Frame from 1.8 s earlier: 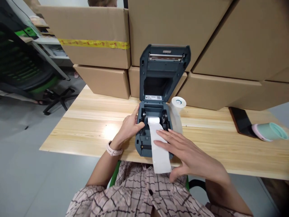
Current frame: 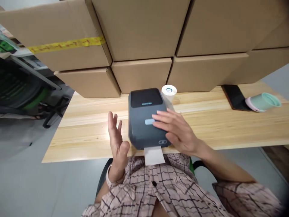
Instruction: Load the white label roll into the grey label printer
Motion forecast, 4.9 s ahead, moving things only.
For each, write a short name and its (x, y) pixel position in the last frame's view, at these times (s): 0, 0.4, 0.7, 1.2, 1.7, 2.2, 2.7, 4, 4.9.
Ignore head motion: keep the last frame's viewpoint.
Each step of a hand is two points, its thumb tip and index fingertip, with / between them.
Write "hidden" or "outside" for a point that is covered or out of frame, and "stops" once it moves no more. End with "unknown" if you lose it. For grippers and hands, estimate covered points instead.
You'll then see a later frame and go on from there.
grey label printer: (148, 118) (148, 118) (149, 118) (149, 118) (149, 118) (151, 116) (147, 104) stops
small white label roll: hidden hidden hidden hidden hidden hidden (147, 116) (185, 103) hidden
left hand: (129, 141)/(112, 114) (143, 130)/(125, 112) (128, 144)/(130, 148) (155, 155)/(151, 173) (139, 153)/(136, 169) unknown
right hand: (168, 133)/(152, 122) (165, 135)/(153, 124) (165, 134)/(152, 126) (160, 137)/(151, 128) (147, 143)/(147, 131) (172, 146)/(180, 114) (159, 82)/(168, 52) (183, 107)/(179, 98) unknown

